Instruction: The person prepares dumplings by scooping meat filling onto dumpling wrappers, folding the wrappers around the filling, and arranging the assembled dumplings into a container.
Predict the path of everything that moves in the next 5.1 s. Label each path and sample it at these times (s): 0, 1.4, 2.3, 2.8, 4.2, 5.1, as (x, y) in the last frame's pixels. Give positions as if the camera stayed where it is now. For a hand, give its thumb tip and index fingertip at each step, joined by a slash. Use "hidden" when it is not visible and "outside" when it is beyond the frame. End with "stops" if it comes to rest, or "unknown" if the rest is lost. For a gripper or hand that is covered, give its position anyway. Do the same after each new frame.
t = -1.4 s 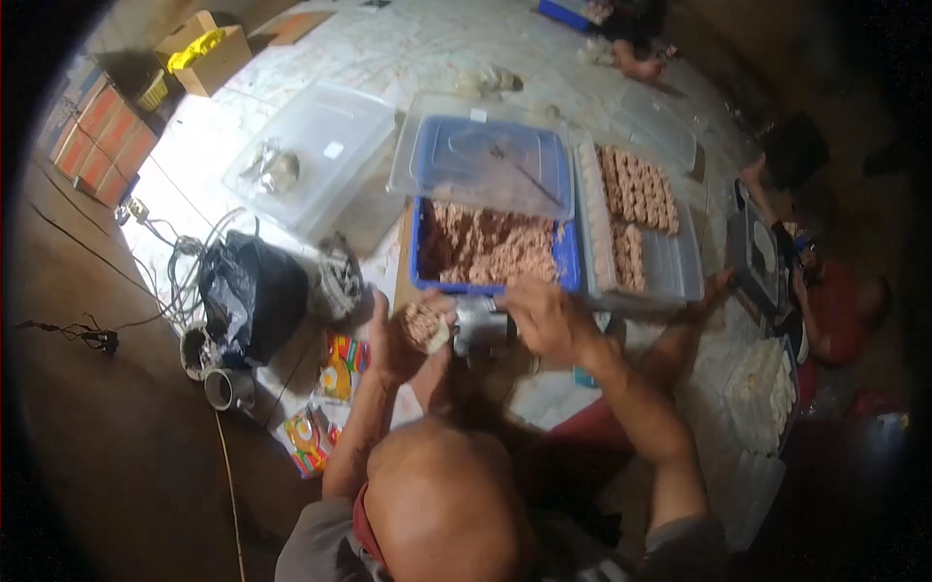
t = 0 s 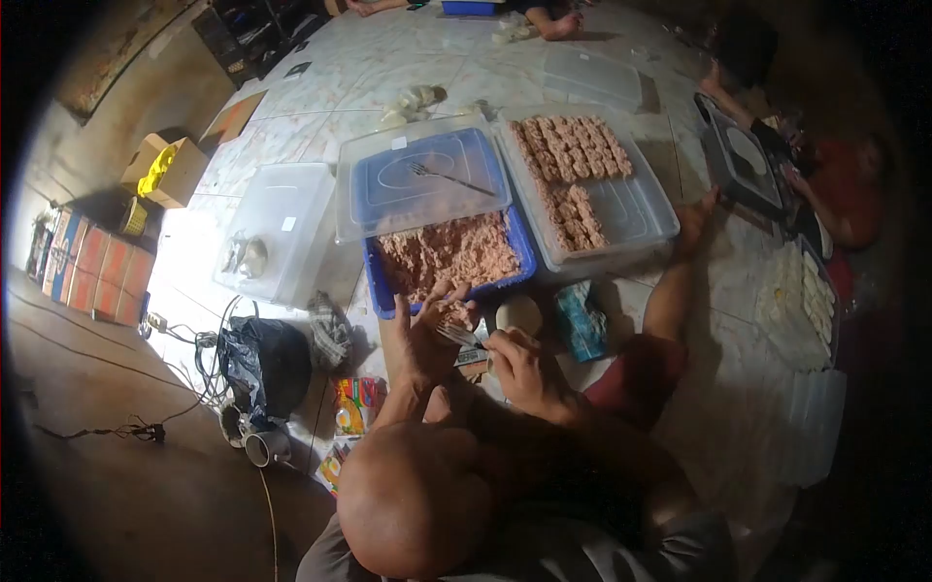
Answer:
metal fork: (469, 340) (496, 305) (502, 346) (501, 339) (493, 320) (476, 290)
meat dumpling with round wrapper: (441, 323) (472, 344) (445, 309) (445, 313) (451, 306) (437, 309)
left hand: (396, 295)/(452, 285) (448, 312)/(476, 300) (479, 317)/(458, 295) (481, 324)/(460, 292) (478, 313)/(460, 289) (471, 333)/(461, 282)
right hand: (496, 352)/(494, 346) (484, 342)/(487, 330) (510, 353)/(501, 357) (509, 351)/(502, 358) (532, 340)/(524, 320) (505, 318)/(496, 300)

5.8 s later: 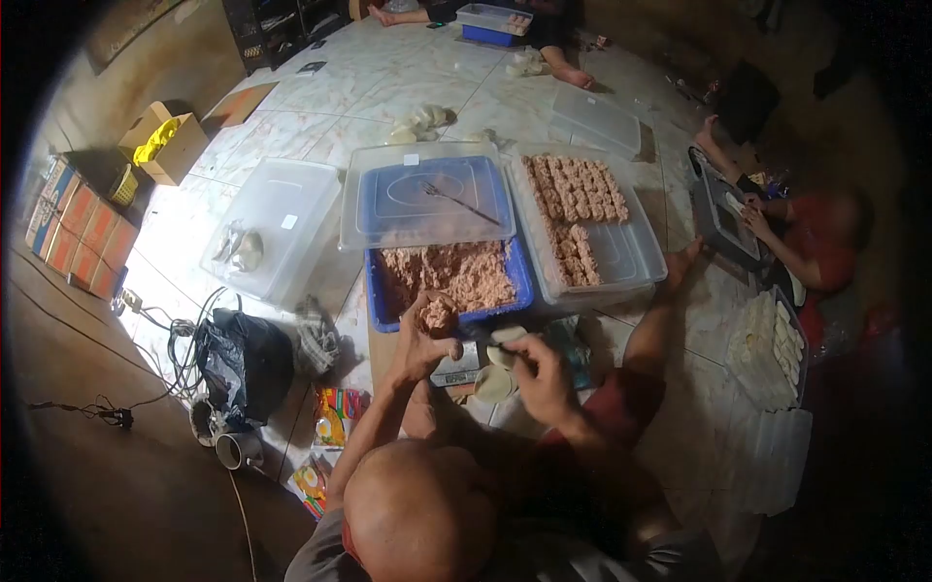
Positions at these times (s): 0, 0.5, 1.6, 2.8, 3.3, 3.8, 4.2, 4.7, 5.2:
metal fork: (486, 339) (486, 315) (476, 345) (490, 333) (496, 327) (488, 348) (486, 347) (496, 316) (506, 287)
meat dumpling with round wrapper: (437, 314) (435, 312) (456, 335) (459, 332) (452, 332) (457, 333) (461, 336) (496, 325) (622, 262)
left hand: (464, 347)/(451, 309) (407, 309)/(449, 286) (470, 350)/(464, 325) (475, 341)/(467, 322) (479, 353)/(463, 331) (479, 350)/(468, 328) (478, 349)/(467, 329) (497, 355)/(485, 314) (489, 385)/(484, 370)
right hand: (513, 353)/(507, 342) (503, 331)/(503, 320) (501, 356)/(500, 353) (508, 348)/(507, 346) (515, 349)/(511, 344) (498, 359)/(496, 356) (509, 357)/(509, 357) (489, 331)/(492, 296) (613, 262)/(618, 258)

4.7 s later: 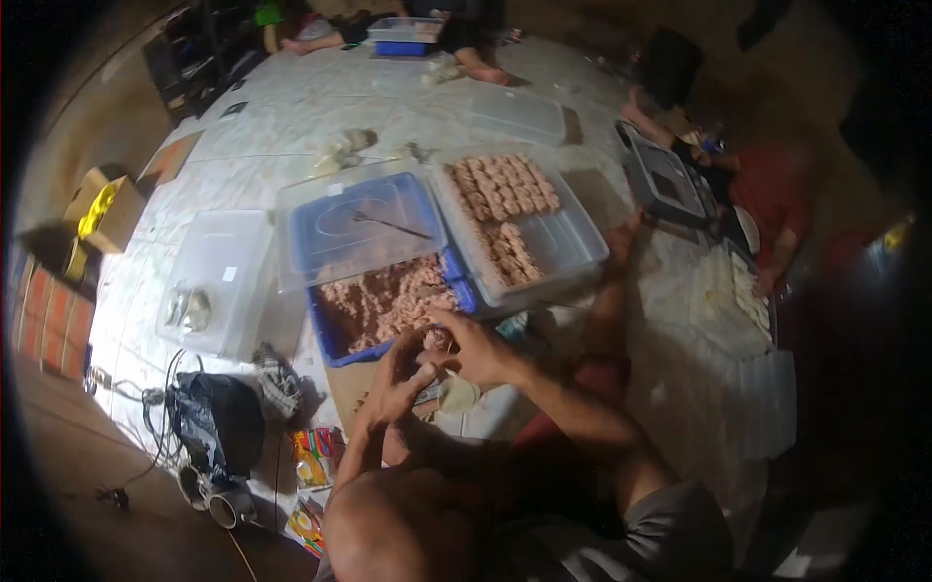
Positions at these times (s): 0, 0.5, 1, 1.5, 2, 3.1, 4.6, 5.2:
metal fork: (441, 330) (445, 299) (445, 299) (445, 299) (445, 299) (413, 292) (428, 289) (404, 292)
meat dumpling with round wrapper: (437, 340) (557, 251) (547, 267) (551, 267) hidden (545, 270) stops
meat dumpling with round wrapper: hidden hidden hidden hidden hidden hidden (463, 352) (470, 381)
left hand: (443, 371)/(426, 331) (450, 398)/(442, 384) (438, 390)/(430, 381) (379, 369)/(381, 376) (324, 364)/(331, 372) (446, 416)/(445, 408) (463, 370)/(460, 346) (470, 384)/(472, 379)
right hand: (431, 348)/(429, 313) (549, 252)/(554, 247) (540, 250)/(546, 263) (538, 252)/(542, 262) (537, 246)/(556, 266) (430, 290)/(429, 287) (435, 283)/(434, 280) (413, 287)/(417, 284)

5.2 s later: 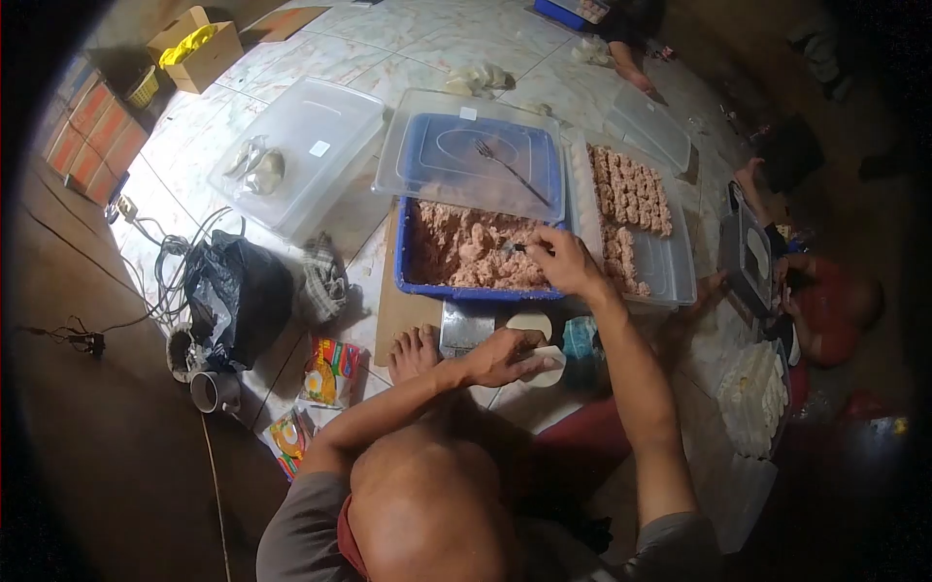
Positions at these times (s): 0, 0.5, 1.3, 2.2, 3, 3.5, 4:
metal fork: (518, 247) (548, 263) (518, 247) (484, 319) (521, 285) (479, 271) (439, 259)
meat dumpling with round wrapper: (543, 365) (474, 298) (406, 306) (460, 297) (434, 313) (397, 345) (415, 342)
left hand: (544, 369)/(544, 363) (471, 287)/(478, 285) (394, 290)/(413, 287) (410, 258)/(477, 251) (368, 284)/(446, 262) (351, 318)/(406, 321) (368, 308)/(423, 313)
right hand: (530, 247)/(531, 246) (559, 268)/(556, 266) (535, 256)/(531, 251) (501, 337)/(493, 327) (542, 292)/(537, 278) (447, 251)/(449, 251) (470, 258)/(465, 255)

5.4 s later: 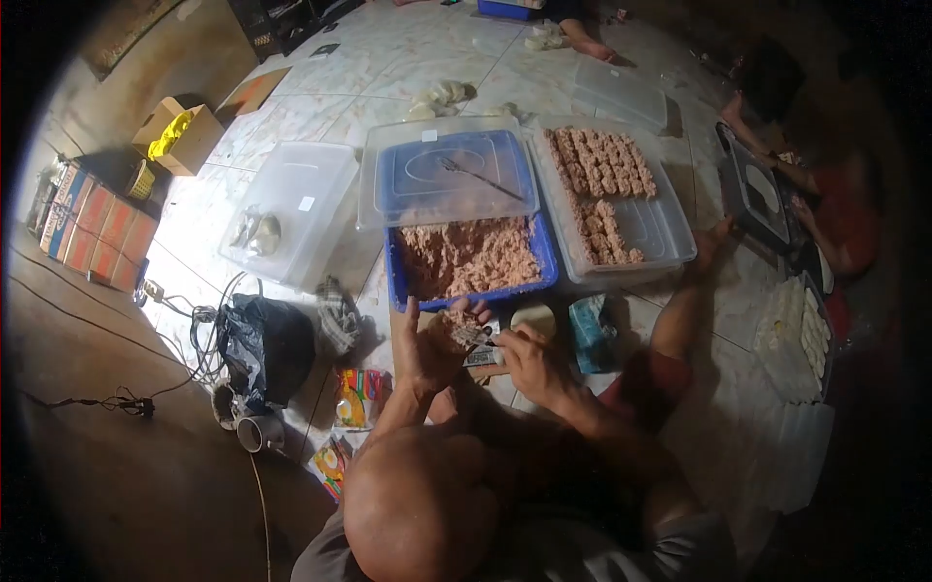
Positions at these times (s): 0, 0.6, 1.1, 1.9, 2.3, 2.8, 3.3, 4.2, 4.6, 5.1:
metal fork: (484, 339) (524, 318) (520, 326) (513, 341) (522, 326) (533, 321) (525, 329) (508, 347) (496, 337) (524, 326)
meat dumpling with round wrapper: (459, 332) (486, 340) (476, 307) (455, 317) (453, 313) (452, 308) (480, 323) (457, 318) (473, 321) (448, 329)
left hand: (409, 298)/(463, 298) (501, 342)/(506, 320) (505, 328)/(491, 296) (483, 323)/(467, 292) (494, 326)/(468, 291) (494, 326)/(468, 295) (521, 340)/(498, 312) (483, 331)/(471, 299) (480, 320)/(472, 306) (484, 345)/(470, 318)
right hand: (507, 349)/(504, 341) (508, 336)/(507, 321) (538, 328)/(532, 319) (520, 362)/(511, 365) (534, 349)/(527, 351) (540, 345)/(532, 344) (511, 357)/(507, 355) (542, 361)/(531, 347) (525, 355)/(517, 344) (531, 348)/(530, 339)

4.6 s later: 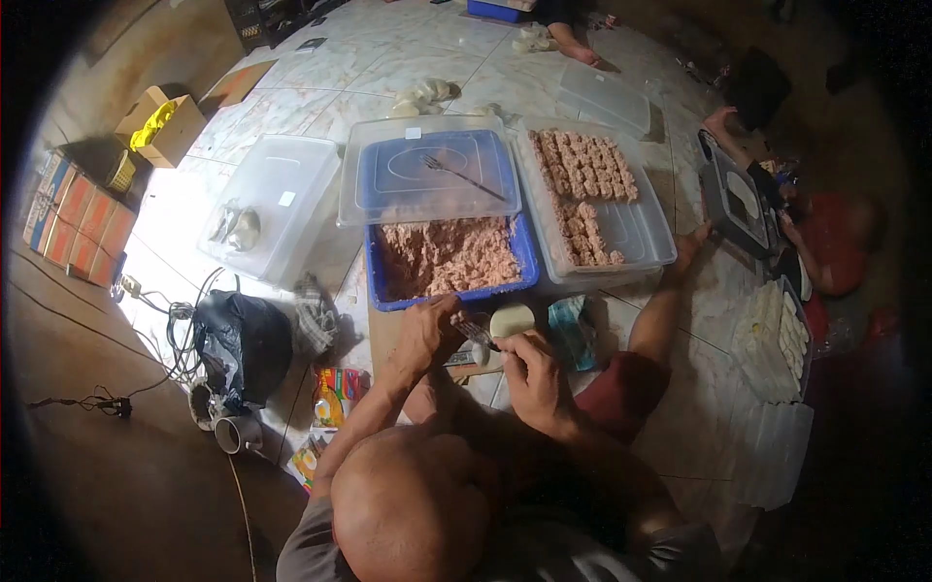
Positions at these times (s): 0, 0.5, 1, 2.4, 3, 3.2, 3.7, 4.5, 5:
metal fork: (479, 336) (505, 326) (513, 324) (479, 314) (473, 333) (466, 331) (471, 329) (502, 303) hidden
meat dumpling with round wrapper: (454, 320) (430, 328) (443, 321) (427, 314) (438, 322) (443, 318) (439, 312) (433, 324) (451, 317)
left hand: (461, 319)/(454, 305) (466, 344)/(452, 317) (472, 345)/(463, 300) (455, 332)/(444, 305) (461, 334)/(451, 312) (469, 327)/(460, 309) (466, 323)/(446, 301) (463, 339)/(447, 322) (473, 338)/(459, 315)
right hand: (508, 354)/(500, 344) (512, 348)/(511, 339) (542, 358)/(542, 344) (511, 342)/(503, 330) (498, 351)/(492, 341) (492, 354)/(487, 345) (501, 347)/(497, 336) (525, 321)/(522, 316) (514, 289)/(502, 275)

